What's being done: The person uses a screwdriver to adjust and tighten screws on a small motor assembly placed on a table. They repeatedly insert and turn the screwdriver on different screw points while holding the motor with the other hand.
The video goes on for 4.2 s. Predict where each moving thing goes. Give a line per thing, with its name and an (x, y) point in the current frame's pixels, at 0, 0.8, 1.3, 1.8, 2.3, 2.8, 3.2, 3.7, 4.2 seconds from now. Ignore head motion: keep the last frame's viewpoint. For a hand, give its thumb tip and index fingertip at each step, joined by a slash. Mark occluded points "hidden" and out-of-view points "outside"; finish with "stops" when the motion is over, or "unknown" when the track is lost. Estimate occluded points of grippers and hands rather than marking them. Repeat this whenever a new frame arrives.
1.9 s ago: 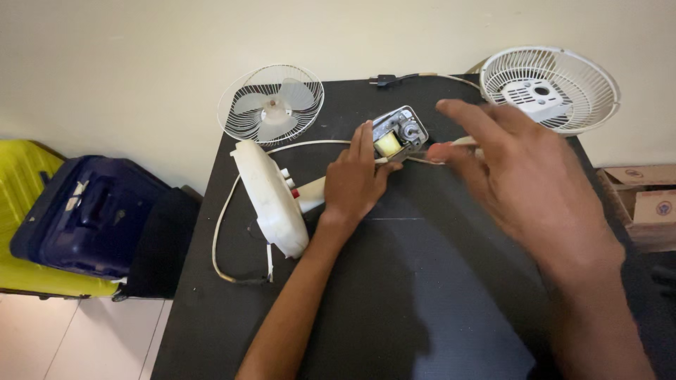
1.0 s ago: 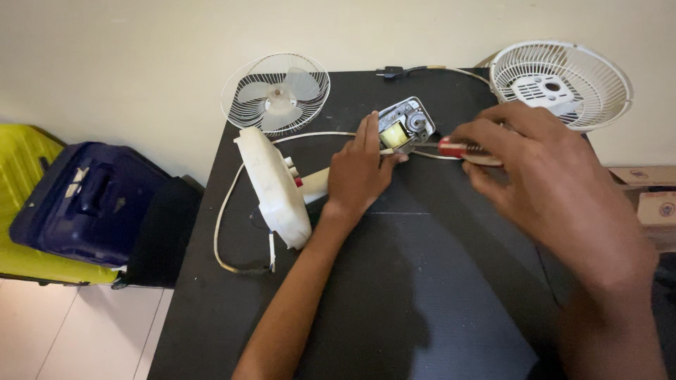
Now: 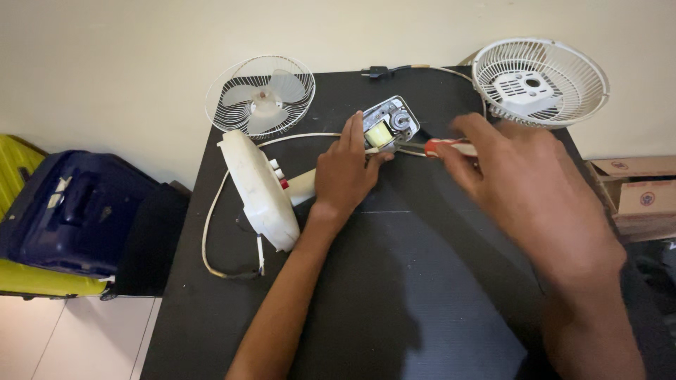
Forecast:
right hand: (447, 157)/(469, 134) (426, 158)/(441, 108) (435, 163)/(438, 118) (443, 170)/(437, 130) (440, 166)/(436, 126) (451, 148)/(474, 131) (447, 155)/(471, 114) (435, 153)/(457, 116) (423, 161)/(429, 125)

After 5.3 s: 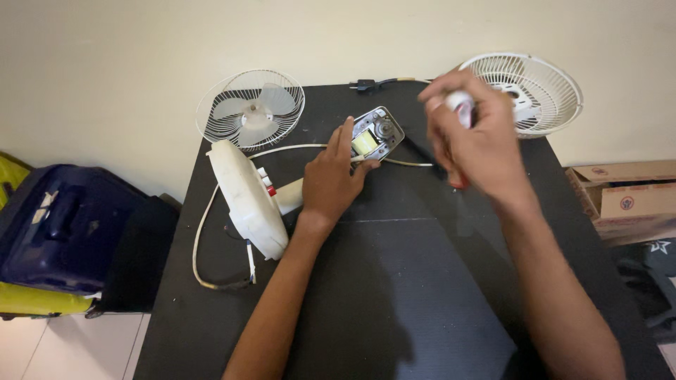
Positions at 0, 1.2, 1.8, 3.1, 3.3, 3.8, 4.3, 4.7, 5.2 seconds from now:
screwdriver with stars-and-stripes handle: (459, 142) (394, 152) (394, 150) (482, 204) (481, 206) (483, 207) (482, 205) (485, 208) (489, 212)
right hand: (429, 98)/(419, 95) (379, 151)/(395, 146) (380, 152)/(395, 142) (377, 150)/(386, 144) (380, 151)/(381, 139) (380, 151)/(382, 136) (385, 152)/(384, 141) (377, 149)/(384, 137) (381, 146)/(390, 139)

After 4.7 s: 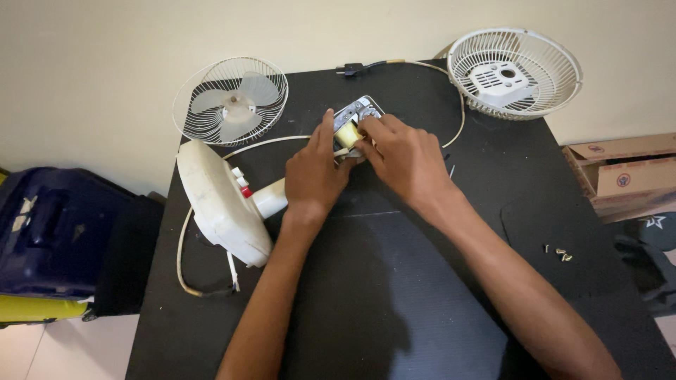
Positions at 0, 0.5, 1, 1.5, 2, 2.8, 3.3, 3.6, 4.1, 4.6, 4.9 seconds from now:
screwdriver with stars-and-stripes handle: (473, 201) (477, 205) (476, 205) (475, 205) (473, 206) (471, 193) (476, 193) (476, 190) (433, 130) (446, 142) (532, 186)
right hand: (358, 142)/(365, 129) (362, 139)/(372, 131) (361, 146)/(367, 127) (359, 147)/(367, 131) (357, 147)/(364, 132) (364, 138)/(363, 127) (366, 140)/(363, 127) (368, 142)/(360, 129) (410, 141)/(406, 127) (442, 162)/(442, 153) (437, 172)/(432, 159)

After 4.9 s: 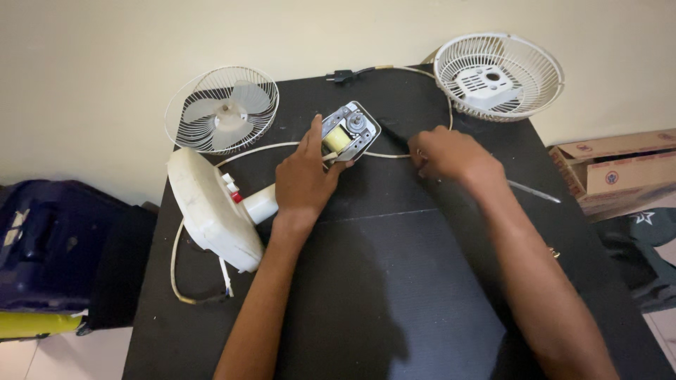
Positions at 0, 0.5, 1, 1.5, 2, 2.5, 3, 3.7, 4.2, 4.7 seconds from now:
screwdriver with stars-and-stripes handle: (518, 186) (424, 144) (404, 166) (396, 141) (360, 125) (357, 128) (357, 125) (349, 121) (342, 124) (333, 123)
left hand: (351, 162)/(316, 114) (350, 161)/(314, 114) (353, 164)/(314, 112) (356, 165)/(321, 118) (354, 166)/(322, 107) (357, 169)/(330, 108) (358, 169)/(330, 108) (358, 170)/(332, 110) (358, 170)/(331, 112) (357, 170)/(326, 121)
right hand: (425, 175)/(421, 162) (404, 161)/(410, 152) (375, 169)/(377, 139) (382, 132)/(407, 114) (358, 145)/(366, 112) (353, 152)/(363, 124) (349, 137)/(370, 109) (349, 140)/(338, 93) (340, 139)/(326, 100) (335, 135)/(291, 110)

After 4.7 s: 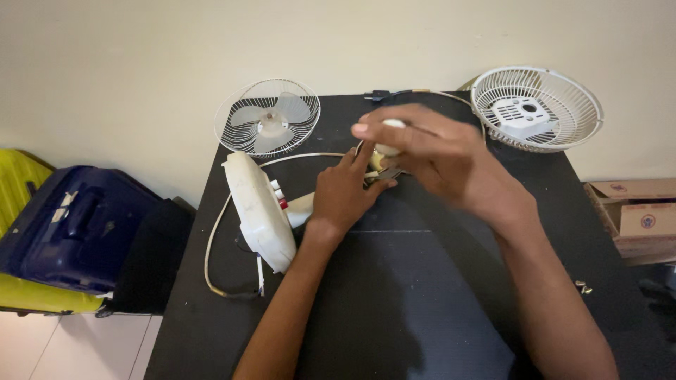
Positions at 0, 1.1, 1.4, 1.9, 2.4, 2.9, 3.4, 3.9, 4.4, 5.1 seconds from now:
screwdriver with stars-and-stripes handle: (389, 140) (386, 136) (406, 162) (407, 158) (406, 150) (405, 134) (400, 140) (407, 146) (418, 149) (405, 136)
left hand: (392, 184)/(367, 134) (386, 176)/(373, 144) (378, 175)/(372, 137) (388, 176)/(374, 141) (380, 173)/(369, 147) (383, 172)/(368, 134) (390, 175)/(373, 126) (395, 179)/(373, 125) (396, 178)/(375, 125) (386, 180)/(372, 144)
right hand: (387, 151)/(353, 126) (373, 146)/(374, 118) (355, 181)/(377, 166) (357, 164)/(385, 163) (366, 129)/(387, 147) (360, 116)/(380, 134) (365, 147)/(400, 128) (384, 150)/(409, 138) (396, 154)/(419, 141) (361, 135)/(385, 138)

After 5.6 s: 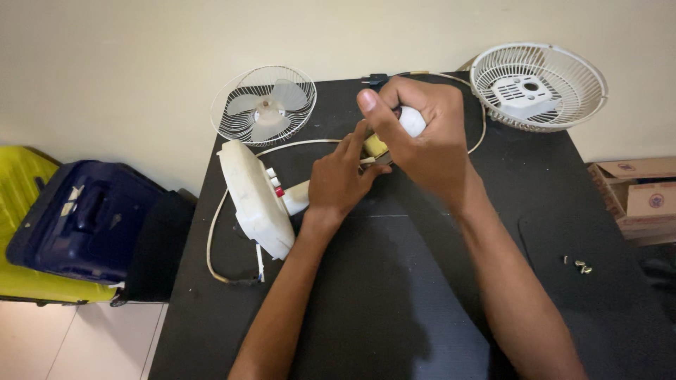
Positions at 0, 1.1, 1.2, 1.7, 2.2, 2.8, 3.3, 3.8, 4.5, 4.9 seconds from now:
screwdriver with stars-and-stripes handle: (409, 121) (418, 123) (416, 123) (405, 119) (417, 111) (413, 109) (399, 116) (426, 123) (436, 118) (426, 126)
right hand: (366, 98)/(378, 131) (390, 117)/(423, 105) (393, 123)/(423, 111) (402, 134)/(406, 91) (396, 109)/(420, 85) (387, 119)/(415, 91) (384, 126)/(394, 100) (429, 134)/(452, 117) (440, 112)/(447, 95) (428, 137)/(457, 123)

